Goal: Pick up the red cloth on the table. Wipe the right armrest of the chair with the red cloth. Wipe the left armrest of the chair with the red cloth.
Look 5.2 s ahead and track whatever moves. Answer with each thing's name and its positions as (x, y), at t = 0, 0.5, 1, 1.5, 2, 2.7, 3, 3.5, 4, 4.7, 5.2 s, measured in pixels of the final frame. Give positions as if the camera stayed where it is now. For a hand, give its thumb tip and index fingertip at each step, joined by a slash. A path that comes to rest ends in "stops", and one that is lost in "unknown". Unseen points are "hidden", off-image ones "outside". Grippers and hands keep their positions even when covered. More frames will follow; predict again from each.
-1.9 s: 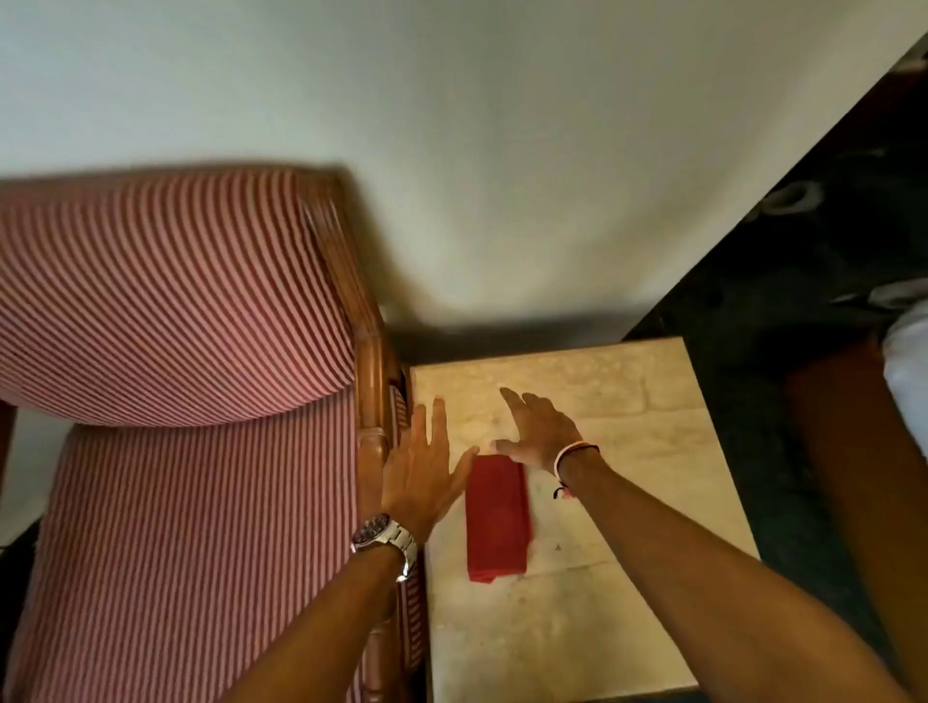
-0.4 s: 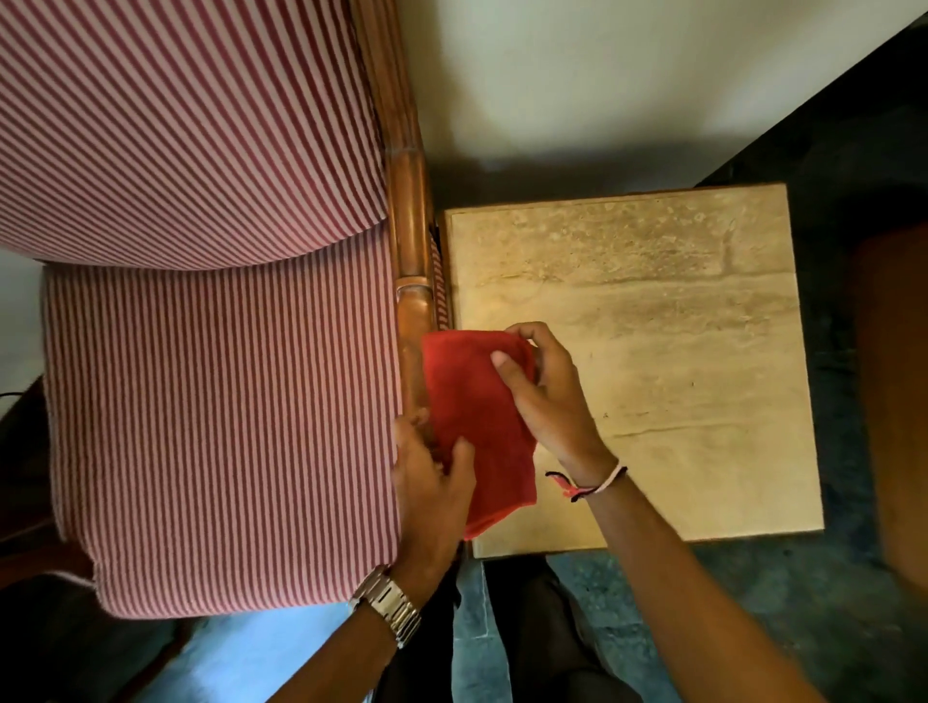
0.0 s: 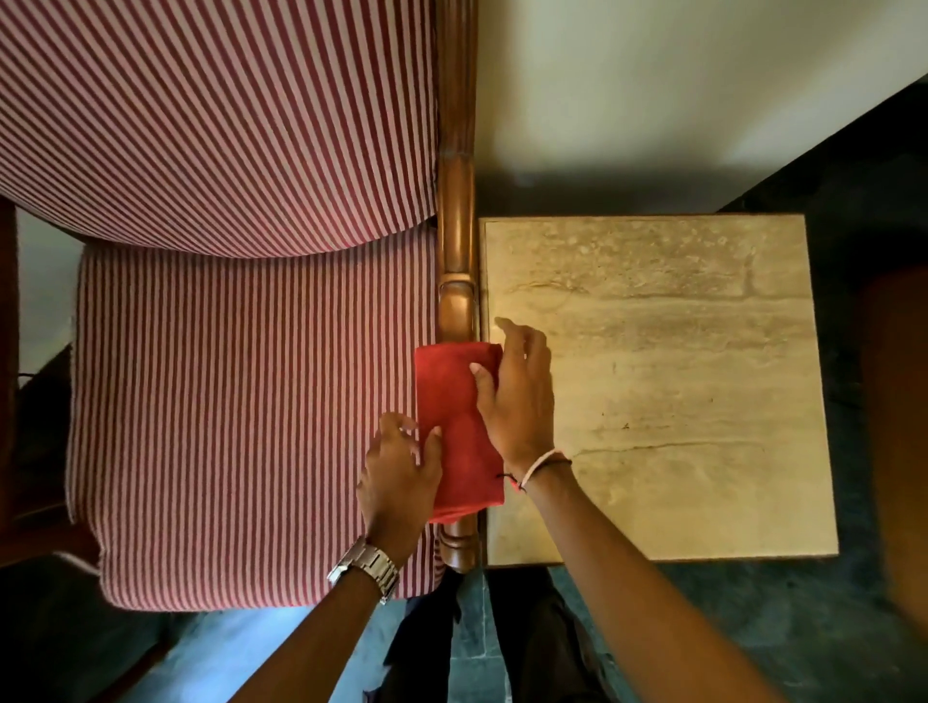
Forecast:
folded red cloth: (460, 431) (454, 405) (449, 393) (450, 354) (448, 346) (449, 422) (448, 371) (449, 398) (448, 382) (450, 361) (244, 362)
left hand: (432, 422)/(410, 423) (396, 410)/(384, 374) (401, 411)/(384, 371) (400, 409)/(384, 369) (398, 409)/(383, 369) (409, 411)/(391, 370) (409, 411)/(391, 370) (408, 411)/(392, 370) (398, 405)/(395, 381) (432, 394)/(437, 406) (227, 402)/(244, 426)
right hand: (478, 356)/(498, 322) (425, 386)/(451, 337) (425, 376)/(448, 323) (428, 335)/(456, 282) (426, 327)/(456, 274) (423, 406)/(450, 353) (423, 357)/(449, 306) (418, 382)/(447, 331) (453, 336)/(504, 297) (469, 293)/(498, 270) (269, 286)/(306, 252)

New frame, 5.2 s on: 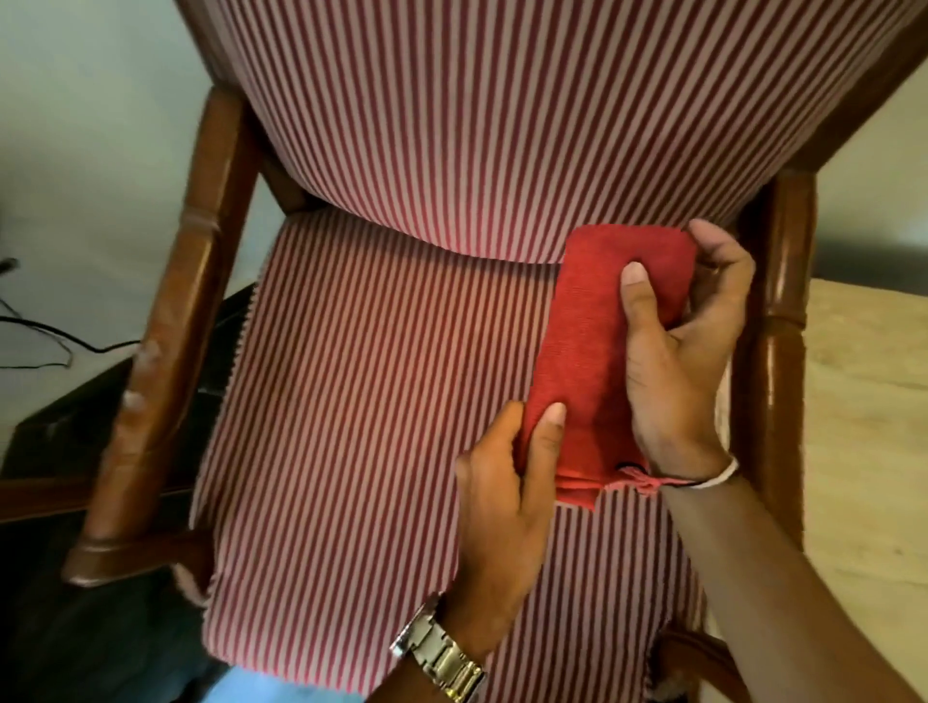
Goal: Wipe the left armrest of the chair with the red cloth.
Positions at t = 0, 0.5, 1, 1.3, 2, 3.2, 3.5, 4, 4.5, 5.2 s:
folded red cloth: (606, 362) (140, 349) (117, 380) (131, 374) (174, 313) (135, 423) (168, 332) (166, 335) (122, 412) (149, 408)
left hand: (560, 413)/(558, 452) (75, 416)/(115, 437) (86, 420)/(79, 410) (128, 353)/(137, 298) (202, 288)/(182, 229) (177, 416)/(170, 352) (202, 317)/(186, 255) (204, 320)/(184, 255) (128, 390)/(130, 330) (102, 427)/(86, 466)
right hand: (638, 271)/(690, 237) (183, 259)/(239, 218) (103, 301)/(167, 264) (282, 362)/(313, 326) (319, 402)/(333, 354) (319, 402)/(332, 353) (318, 401)/(332, 353) (316, 403)/(329, 354) (237, 341)/(259, 327) (175, 349)/(205, 337)

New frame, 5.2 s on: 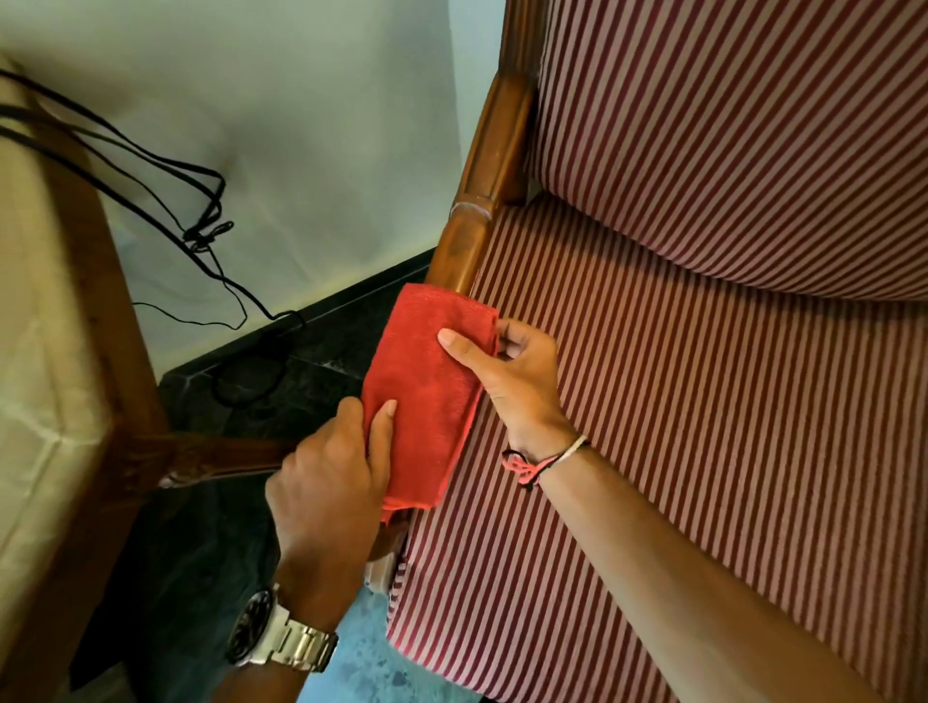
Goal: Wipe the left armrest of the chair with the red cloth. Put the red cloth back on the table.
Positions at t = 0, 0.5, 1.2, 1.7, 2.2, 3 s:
folded red cloth: (425, 397) (725, 465) outside outside outside outside
left hand: (389, 411)/(365, 447) (711, 489)/(646, 499) outside outside outside outside
right hand: (451, 339)/(463, 329) (725, 377)/(750, 378) outside outside outside outside

